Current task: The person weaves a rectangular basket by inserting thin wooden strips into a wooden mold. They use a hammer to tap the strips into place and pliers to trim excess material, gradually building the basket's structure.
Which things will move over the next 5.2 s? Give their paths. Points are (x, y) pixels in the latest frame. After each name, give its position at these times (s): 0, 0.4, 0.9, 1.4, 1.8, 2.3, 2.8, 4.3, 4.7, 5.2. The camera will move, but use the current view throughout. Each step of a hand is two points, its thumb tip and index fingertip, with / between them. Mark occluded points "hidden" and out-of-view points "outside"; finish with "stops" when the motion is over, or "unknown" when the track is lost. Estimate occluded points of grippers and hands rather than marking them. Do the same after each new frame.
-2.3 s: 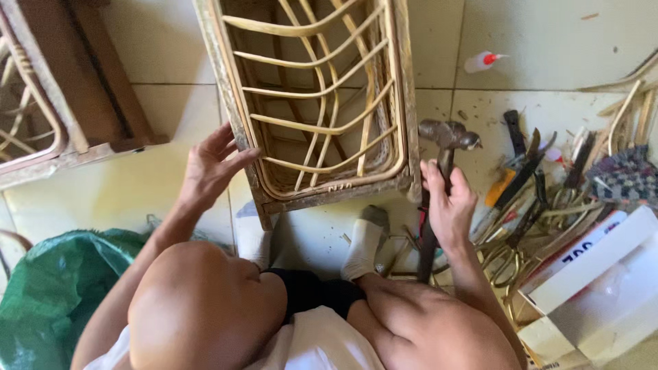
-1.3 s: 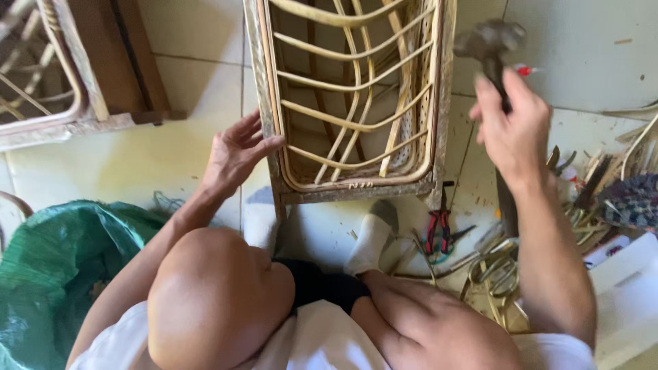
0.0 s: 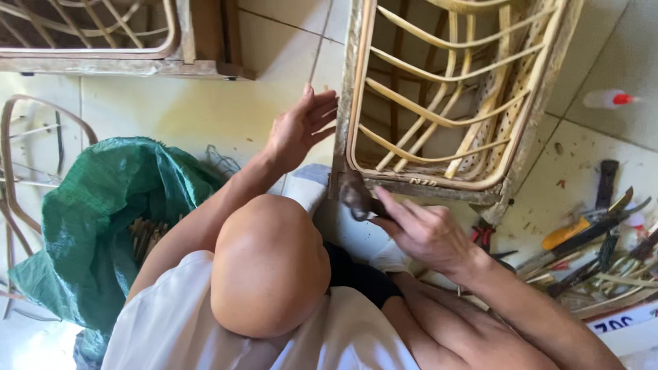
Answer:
hammer with dark handle: (389, 220) (377, 118) outside outside outside (553, 240) (517, 234) (493, 228) stops
red-handled pliers: (481, 234) (481, 234) (481, 234) (481, 234) (481, 234) (481, 234) (481, 234) (522, 175) (368, 93) (357, 86)
wooden mold with basket frame: (452, 90) (452, 90) (454, 40) (452, 47) (444, 61) (434, 66) (418, 48) (448, 42) (439, 31) (438, 18)
left hand: (307, 87)/(334, 94) (311, 87)/(334, 92) (353, 115)/(344, 75) (351, 121)/(340, 82) (346, 125)/(333, 89) (358, 184)/(366, 161) (315, 132)/(306, 116) (355, 140)/(345, 165) (361, 138)/(357, 162) (365, 133)/(358, 162)
right hand: (381, 220)/(381, 185) (367, 112)/(366, 86) outside outside outside (553, 221)/(559, 217) (513, 219)/(522, 222) (512, 201)/(506, 177) (406, 99)/(389, 83) (394, 81)/(388, 75)

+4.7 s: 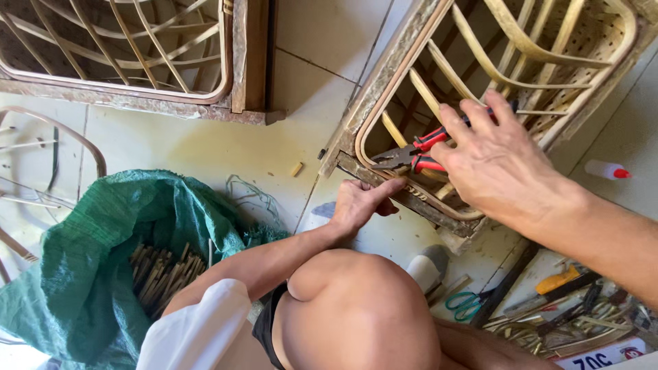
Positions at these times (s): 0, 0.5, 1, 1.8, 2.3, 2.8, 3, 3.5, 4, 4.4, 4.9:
red-handled pliers: (424, 152) (411, 143) (413, 155) (485, 206) (484, 204) (501, 223) (479, 203) (453, 192) (446, 189) (450, 184) (461, 190)
wooden mold with basket frame: (493, 98) (497, 87) (495, 94) (464, 100) (463, 100) (472, 97) (472, 97) (472, 99) (482, 92) (478, 89) (480, 86)
left hand: (400, 183)/(391, 204) (404, 179)/(392, 204) (404, 180)/(394, 202) (412, 191)/(397, 205) (418, 191)/(407, 201) (372, 200)/(365, 211) (368, 191)/(364, 180) (353, 174)/(375, 154) (350, 168)/(390, 165) (352, 166)/(391, 163) (351, 168)/(385, 158)
right hand: (462, 163)/(445, 144) (450, 143)/(442, 134) (445, 157)/(452, 148) (531, 234)/(512, 210) (526, 214)/(526, 207) (536, 258)/(522, 231) (510, 245)/(505, 209) (489, 226)/(471, 192) (483, 215)/(467, 190) (486, 205)/(480, 193) (484, 220)/(485, 200)

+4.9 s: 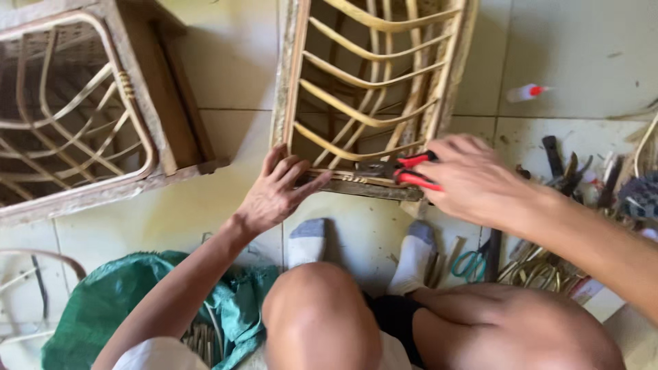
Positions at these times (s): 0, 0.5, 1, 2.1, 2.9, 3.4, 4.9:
hammer with dark handle: (496, 236) (496, 236) (496, 236) (500, 220) (493, 65) (489, 204) (465, 207)
red-handled pliers: (403, 170) (444, 188) (436, 185) (438, 195) stops
wooden mold with basket frame: (372, 82) (357, 79) (354, 72) (358, 96) (369, 87) (371, 96) (351, 96)
left hand: (305, 191)/(328, 170) (285, 149)/(258, 115) (273, 152)/(254, 127) (290, 177)/(263, 145) (296, 175)/(268, 145) (303, 177)/(271, 147) (285, 187)/(268, 162)
right hand: (430, 186)/(424, 169) (438, 207)/(450, 208) (441, 196)/(445, 185) (488, 193)/(491, 195) (477, 37)/(472, 61) (482, 182)/(482, 182) (493, 98)/(512, 89)

